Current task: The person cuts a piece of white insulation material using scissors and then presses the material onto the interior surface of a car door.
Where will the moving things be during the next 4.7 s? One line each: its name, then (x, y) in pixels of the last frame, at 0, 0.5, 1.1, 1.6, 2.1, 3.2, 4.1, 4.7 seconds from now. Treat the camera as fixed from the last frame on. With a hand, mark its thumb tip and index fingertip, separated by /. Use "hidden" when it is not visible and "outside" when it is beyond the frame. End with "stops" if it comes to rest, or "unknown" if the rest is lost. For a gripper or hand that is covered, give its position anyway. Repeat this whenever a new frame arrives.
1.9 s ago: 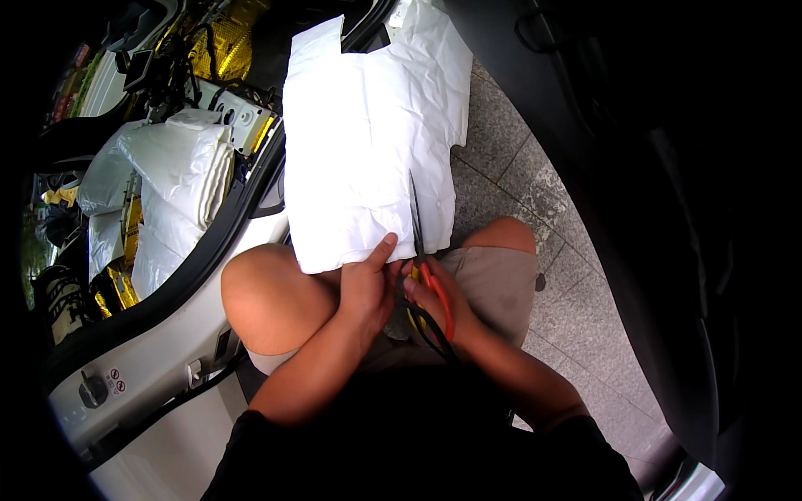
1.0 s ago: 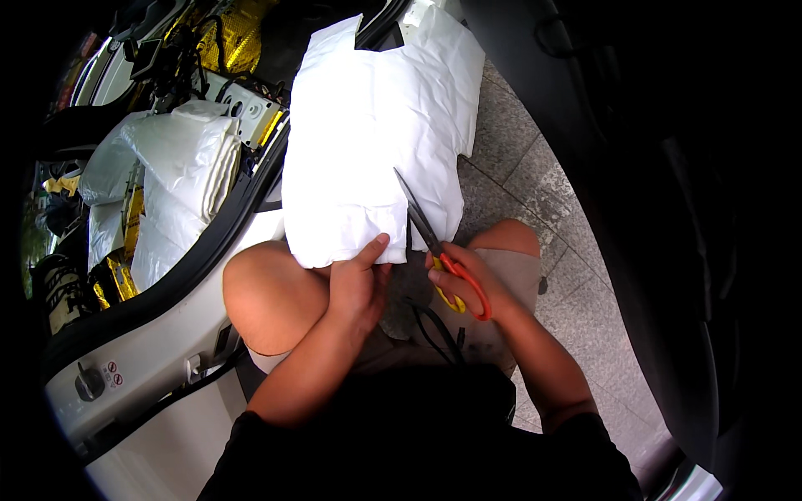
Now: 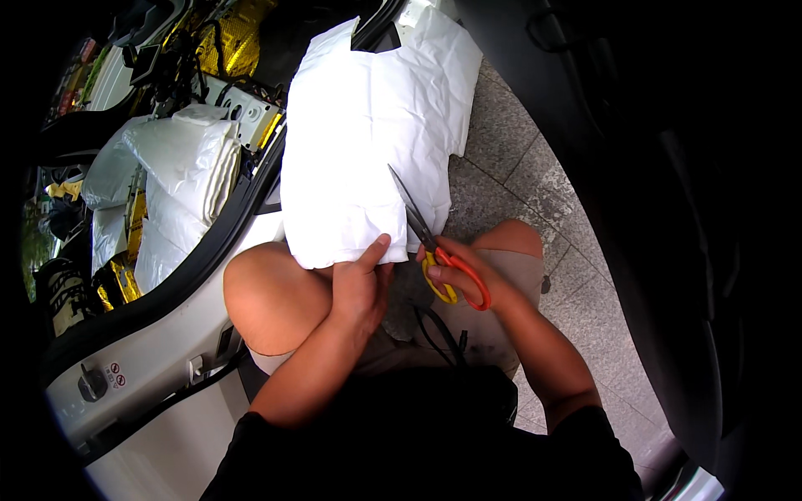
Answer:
scissors with red and yellow handles: (431, 247) (416, 259) (436, 238) (410, 222) (393, 212) (450, 328) (404, 311) (404, 307)
white insulation sheet: (376, 143) (375, 144) (368, 143) (331, 147) (304, 144) (390, 142) (387, 153) (387, 153)
left hand: (387, 239)/(367, 220) (388, 241)/(375, 222) (366, 237)/(348, 212) (307, 238)/(301, 216) (259, 220)/(261, 203) (387, 240)/(372, 228) (380, 251)/(370, 244) (383, 248)/(375, 247)
right hand: (432, 270)/(422, 262) (405, 277)/(408, 270) (443, 261)/(424, 259) (431, 250)/(408, 249) (420, 244)/(397, 238) (444, 342)/(433, 333) (391, 330)/(390, 318) (391, 324)/(391, 319)

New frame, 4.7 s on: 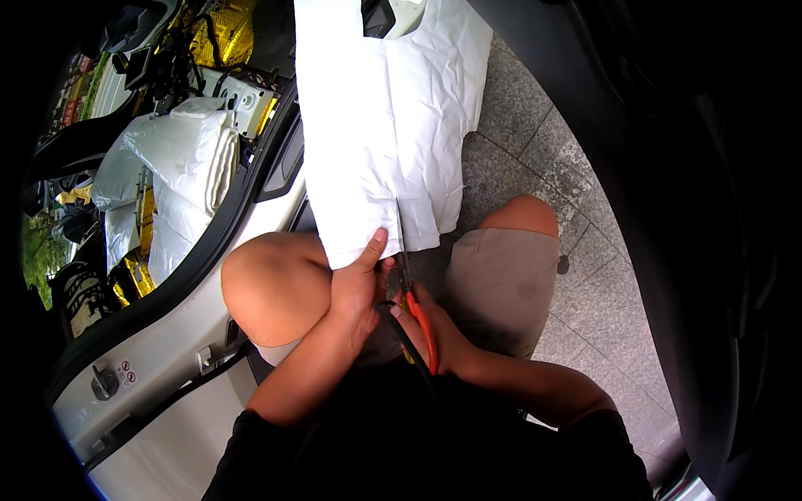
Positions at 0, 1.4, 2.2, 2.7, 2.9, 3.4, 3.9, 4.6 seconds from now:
scissors with red and yellow handles: (409, 293) (406, 274) (405, 262) (404, 262) (405, 259) (432, 282) (545, 239) (414, 277)
left hand: (385, 231)/(379, 230) (386, 236)/(380, 233) (383, 236)/(371, 221) (382, 234)/(369, 219) (377, 236)/(370, 222) (364, 217)/(347, 200) (355, 217)/(354, 208) (347, 203)/(354, 199)
right hand: (395, 311)/(396, 305) (395, 296)/(392, 277) (394, 294)/(383, 274) (394, 288)/(390, 267) (394, 291)/(385, 272) (439, 306)/(422, 294) (539, 276)/(522, 236) (398, 304)/(388, 287)

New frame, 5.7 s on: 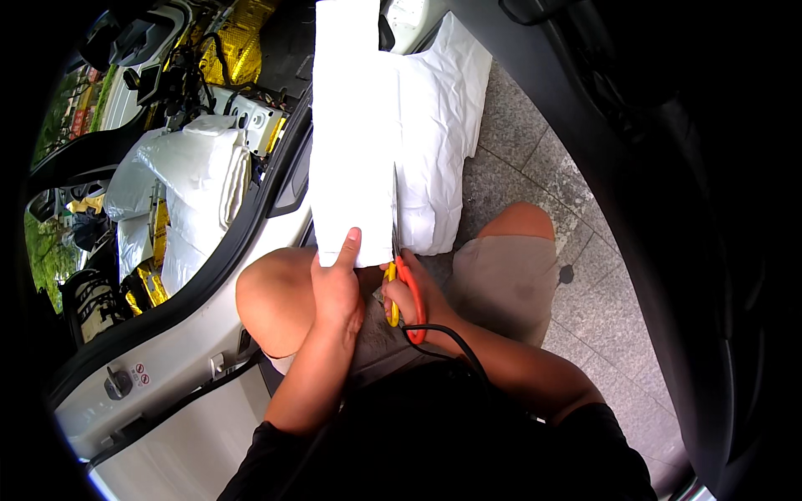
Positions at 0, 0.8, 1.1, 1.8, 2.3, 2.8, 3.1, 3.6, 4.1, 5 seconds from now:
scissors with red and yellow handles: (399, 258) (397, 257) (399, 256) (398, 260) (400, 260) (401, 260) (425, 253) (431, 237) (426, 236) (497, 237)
white insulation sheet: (391, 140) (391, 143) (392, 143) (393, 141) (396, 144) (393, 145) (392, 148) (387, 147) (383, 148) (349, 157)
left hand: (354, 231)/(355, 223) (354, 230)/(355, 225) (355, 229)/(355, 223) (356, 231)/(362, 236) (364, 235)/(367, 242) (356, 234)/(356, 227) (354, 236)/(351, 221) (349, 238)/(345, 224) (344, 237)/(338, 223) (260, 216)/(265, 202)
right hand: (386, 285)/(384, 274) (382, 292)/(379, 269) (388, 290)/(383, 273) (382, 292)/(374, 271) (381, 277)/(376, 278) (387, 289)/(382, 274) (434, 289)/(415, 270) (451, 265)/(424, 259) (447, 268)/(419, 259) (494, 264)/(489, 225)

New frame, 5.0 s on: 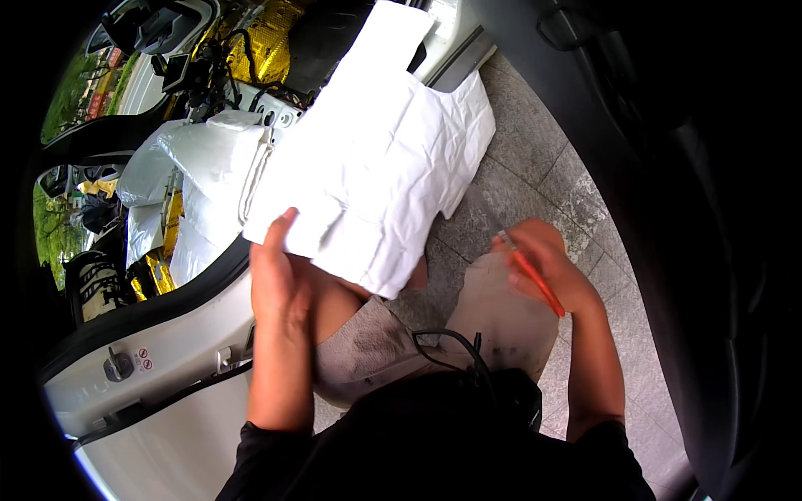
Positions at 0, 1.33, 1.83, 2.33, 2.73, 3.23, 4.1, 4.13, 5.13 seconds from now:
scissors with red and yellow handles: (514, 250) hidden hidden (575, 299) stops
white insulation sheet: (376, 163) (350, 144) (341, 146) (322, 152) (321, 161) (322, 161) (311, 156) (311, 157) (348, 160)
left hand: (284, 212)/(289, 200) (411, 215)/(410, 186) (460, 223)/(459, 177) (439, 234)/(431, 215) (432, 248)/(420, 226) (427, 251)/(417, 241) (365, 247)/(359, 241) (365, 247)/(360, 241) (391, 180)/(392, 186)
right hand: (510, 276)/(507, 238) (483, 153)/(477, 155) (496, 163)/(487, 161) (472, 200)/(471, 186) (451, 213)/(472, 178) (444, 230)/(468, 194) (377, 247)/(403, 198) (377, 248)/(402, 198) (519, 246)/(490, 188)

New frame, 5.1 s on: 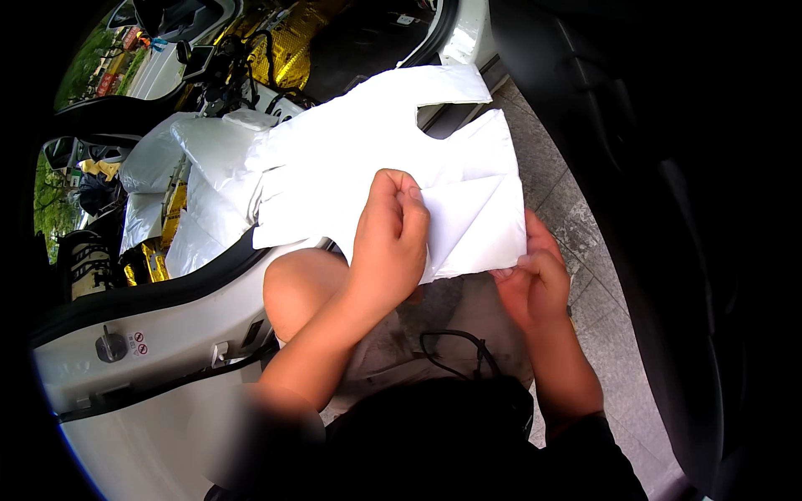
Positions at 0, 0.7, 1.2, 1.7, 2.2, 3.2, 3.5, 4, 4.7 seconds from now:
white insulation sheet: (376, 169) (385, 169) (407, 180) (437, 191) (434, 191) (433, 187) (435, 188) (432, 195) (453, 188)
white backing film: (454, 210) (465, 209) (428, 200) (371, 186) (344, 183) (377, 168) (384, 161) (389, 169) (377, 141)
left hand: (416, 192)/(415, 197) (447, 182)/(449, 205) (384, 151)/(384, 177) (290, 140)/(299, 165) (247, 138)/(256, 159) (349, 154)/(318, 139) (381, 186)/(351, 150) (397, 222)/(369, 217) (319, 112)/(311, 110)
right hand: (524, 259)/(500, 207) (531, 204)/(510, 201) (528, 233)/(516, 230) (539, 232)/(528, 229) (549, 218)/(534, 214) (546, 214)/(526, 204) (504, 221)/(487, 211) (457, 263)/(456, 229) (534, 250)/(536, 229)

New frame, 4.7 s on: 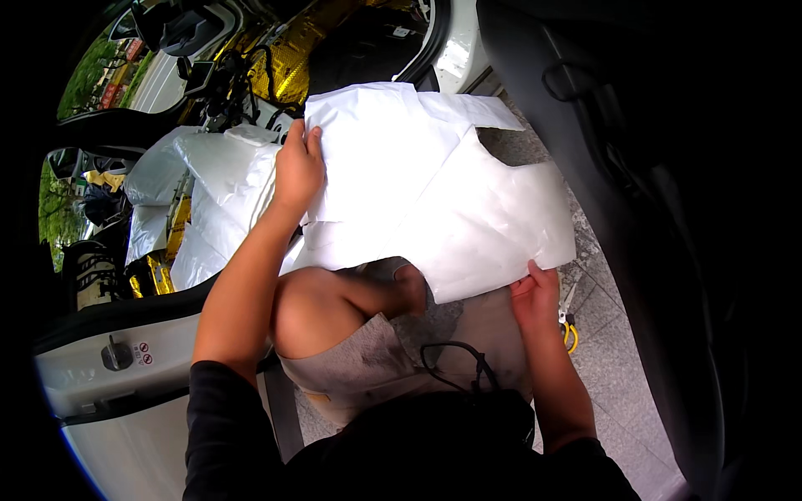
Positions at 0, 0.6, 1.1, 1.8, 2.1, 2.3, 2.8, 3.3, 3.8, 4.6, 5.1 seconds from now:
white insulation sheet: (451, 200) (470, 203) (459, 201) (444, 205) (441, 202) (436, 205) (433, 206) (469, 205) (493, 250) (552, 310) (561, 324)
white backing film: (373, 157) (378, 158) (343, 159) (287, 171) (257, 168) (231, 185) (173, 188) (200, 116) (257, 111) (485, 163) (545, 202)
left hand: (315, 129)/(308, 127) (310, 108)/(301, 107) (258, 130)/(246, 126) (187, 143)/(176, 143) (159, 158)/(152, 158) (142, 186)/(139, 190) (101, 219)/(96, 223) (147, 119)/(133, 121) (264, 137)/(233, 131) (452, 192)/(470, 179) (528, 211)/(548, 195)
right hand: (533, 260)/(535, 239) (585, 242)/(588, 224) (578, 244)/(578, 224) (570, 236)/(569, 219) (571, 237)/(569, 220) (563, 238)/(559, 221) (557, 239)/(555, 224) (553, 260)/(556, 242) (581, 311)/(576, 284) (611, 373)/(614, 342) (596, 417)/(611, 387)

